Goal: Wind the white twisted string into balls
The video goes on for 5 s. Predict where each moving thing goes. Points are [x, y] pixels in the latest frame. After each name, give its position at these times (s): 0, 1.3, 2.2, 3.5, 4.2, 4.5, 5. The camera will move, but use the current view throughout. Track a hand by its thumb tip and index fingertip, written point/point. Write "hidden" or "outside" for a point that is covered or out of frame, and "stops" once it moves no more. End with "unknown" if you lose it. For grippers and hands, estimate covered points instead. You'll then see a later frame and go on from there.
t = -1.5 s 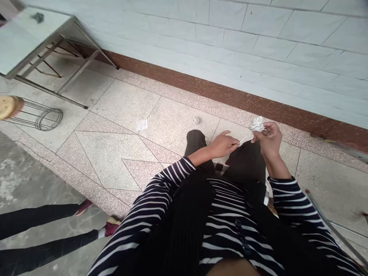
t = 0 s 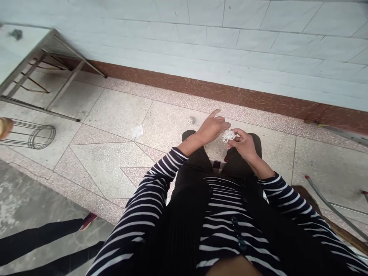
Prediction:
ball of white twisted string: [229, 136] [252, 108] [233, 125] [235, 132] [240, 121] [233, 126] [235, 106]
left hand: [225, 125]/[227, 130] [229, 133]/[227, 138] [224, 133]/[224, 135] [228, 136]/[227, 138] [229, 132]/[230, 135] [224, 117]/[225, 121] [223, 120]/[220, 126]
right hand: [225, 140]/[228, 134] [244, 114]/[256, 112] [231, 129]/[237, 122] [232, 136]/[234, 129] [235, 126]/[244, 119] [231, 135]/[231, 125] [229, 111]/[239, 104]

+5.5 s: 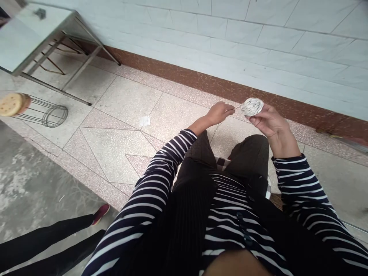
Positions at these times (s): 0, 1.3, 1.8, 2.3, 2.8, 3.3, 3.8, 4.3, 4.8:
ball of white twisted string: [252, 107] [319, 46] [267, 61] [251, 109] [264, 93] [253, 117] [248, 115] [265, 96] [246, 112]
left hand: [234, 111]/[232, 116] [199, 99]/[199, 103] [259, 89]/[258, 93] [237, 105]/[231, 113] [243, 119]/[236, 126] [240, 111]/[237, 117] [239, 120]/[235, 126] [239, 106]/[237, 111] [236, 114]/[232, 121]
right hand: [247, 115]/[249, 105] [301, 60]/[318, 51] [260, 66]/[277, 58] [246, 116]/[252, 105] [256, 101]/[268, 91] [251, 121]/[249, 112] [245, 120]/[252, 111] [260, 103]/[263, 93] [242, 117]/[252, 109]

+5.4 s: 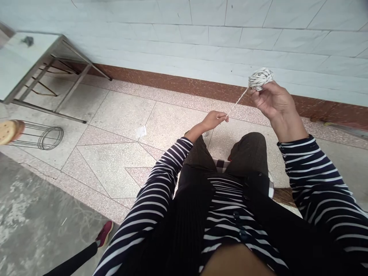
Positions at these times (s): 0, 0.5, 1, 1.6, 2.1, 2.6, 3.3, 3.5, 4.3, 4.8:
ball of white twisted string: [260, 79] [234, 122] [255, 90] [234, 132] [260, 112] [239, 111] [269, 87] [247, 99] [235, 130] [249, 103]
left hand: [227, 118]/[227, 124] [230, 110]/[230, 115] [234, 120]/[231, 127] [228, 123]/[226, 127] [218, 118]/[221, 121] [236, 116]/[240, 111] [219, 129]/[219, 133] [234, 121]/[235, 111] [230, 116]/[227, 122] [234, 127]/[229, 134]
right hand: [252, 85]/[252, 78] [232, 128]/[231, 119] [249, 98]/[256, 90] [239, 137]/[232, 129] [260, 119]/[257, 109] [240, 118]/[238, 107] [267, 98]/[268, 85] [246, 109]/[250, 98] [236, 138]/[235, 127] [243, 111]/[251, 101]

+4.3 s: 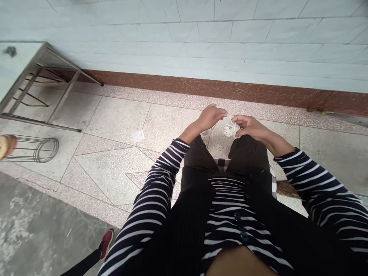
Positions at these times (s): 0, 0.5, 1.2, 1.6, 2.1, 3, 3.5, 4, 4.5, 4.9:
ball of white twisted string: [232, 128] [244, 99] [245, 88] [234, 122] [255, 79] [241, 82] [238, 115] [237, 128] [241, 109] [238, 127]
left hand: [226, 114]/[223, 120] [231, 125]/[226, 132] [226, 124]/[223, 131] [225, 116]/[224, 122] [223, 113]/[225, 116] [233, 108]/[235, 101] [230, 116]/[224, 124] [234, 118]/[229, 126] [240, 129]/[233, 135] [236, 137]/[225, 141]
right hand: [233, 137]/[231, 125] [238, 107]/[246, 97] [240, 98]/[249, 89] [236, 127]/[232, 119] [253, 91]/[255, 81] [238, 92]/[245, 80] [236, 122]/[242, 111] [241, 137]/[234, 125] [239, 115]/[242, 102] [237, 130]/[233, 123]

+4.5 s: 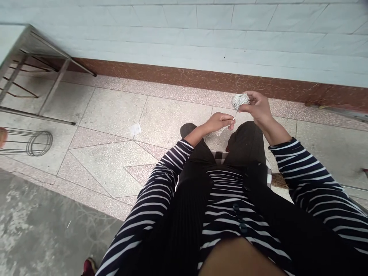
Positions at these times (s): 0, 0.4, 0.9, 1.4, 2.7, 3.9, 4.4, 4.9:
ball of white twisted string: [240, 101] [236, 120] [247, 112] [249, 134] [249, 134] [271, 81] [246, 75] [259, 64]
left hand: [238, 122]/[231, 129] [234, 130]/[224, 134] [218, 120]/[213, 127] [201, 92]/[199, 101] [215, 108]/[215, 113] [225, 136]/[224, 144] [241, 93]/[242, 86] [236, 111]/[233, 122]
right hand: [238, 108]/[241, 95] [235, 124]/[231, 116] [246, 116]/[240, 107] [254, 136]/[241, 130] [253, 136]/[244, 132] [265, 86]/[273, 79] [244, 83]/[254, 59] [252, 74]/[261, 53]

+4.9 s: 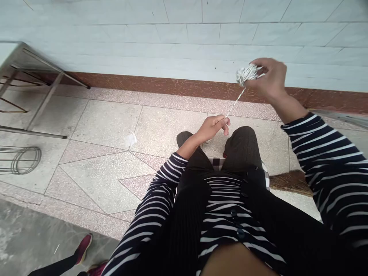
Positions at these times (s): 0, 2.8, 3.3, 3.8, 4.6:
ball of white twisted string: [247, 74] [250, 94] [236, 122] [234, 125] [231, 130]
left hand: [230, 118]/[228, 128] [232, 114]/[228, 121] [229, 107]/[225, 115] [232, 122]/[228, 130] [228, 124]/[223, 127]
right hand: [242, 83]/[249, 65] [249, 104]/[249, 88] [236, 126]/[237, 115] unknown

